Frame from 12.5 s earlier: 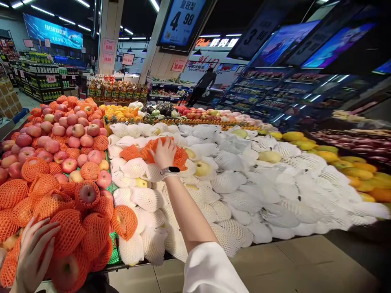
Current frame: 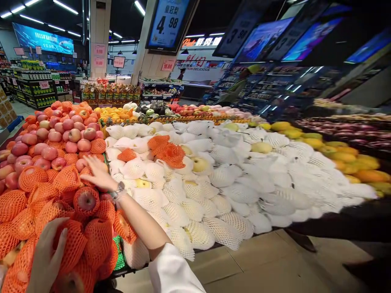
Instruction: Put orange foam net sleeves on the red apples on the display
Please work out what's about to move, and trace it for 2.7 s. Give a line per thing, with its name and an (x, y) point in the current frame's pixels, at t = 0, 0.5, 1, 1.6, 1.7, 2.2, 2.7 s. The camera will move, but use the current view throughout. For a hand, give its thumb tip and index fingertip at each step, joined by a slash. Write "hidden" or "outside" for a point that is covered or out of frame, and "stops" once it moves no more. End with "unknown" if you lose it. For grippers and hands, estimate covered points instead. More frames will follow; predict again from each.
orange foam net sleeve: (126, 155) (122, 155) (90, 222) (88, 232) (89, 230) (94, 236) (108, 224)
left hand: (65, 229)/(67, 222) (60, 228)/(66, 223) (73, 228)/(76, 226) (69, 245)/(77, 225) (69, 248)/(79, 222) (80, 247)/(91, 221) (104, 240)/(106, 219)
right hand: (80, 177)/(83, 157) (123, 154)/(128, 159) (97, 209)/(106, 212) (90, 235)/(93, 240) (95, 230)/(100, 252) (95, 239)/(103, 249) (109, 219)/(99, 217)

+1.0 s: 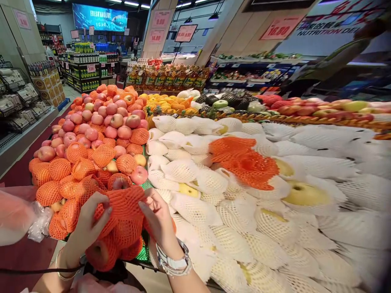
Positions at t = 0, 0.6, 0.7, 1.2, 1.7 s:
orange foam net sleeve: (125, 208) (120, 215) (122, 214) (126, 221) (144, 217)
left hand: (108, 206)/(110, 205) (101, 218)/(110, 204) (101, 220)/(112, 202) (111, 224)/(125, 206) (142, 232)/(144, 212)
right hand: (135, 198)/(143, 204) (123, 219)/(126, 224) (129, 217)/(131, 238) (126, 224)/(132, 236) (143, 211)/(131, 205)

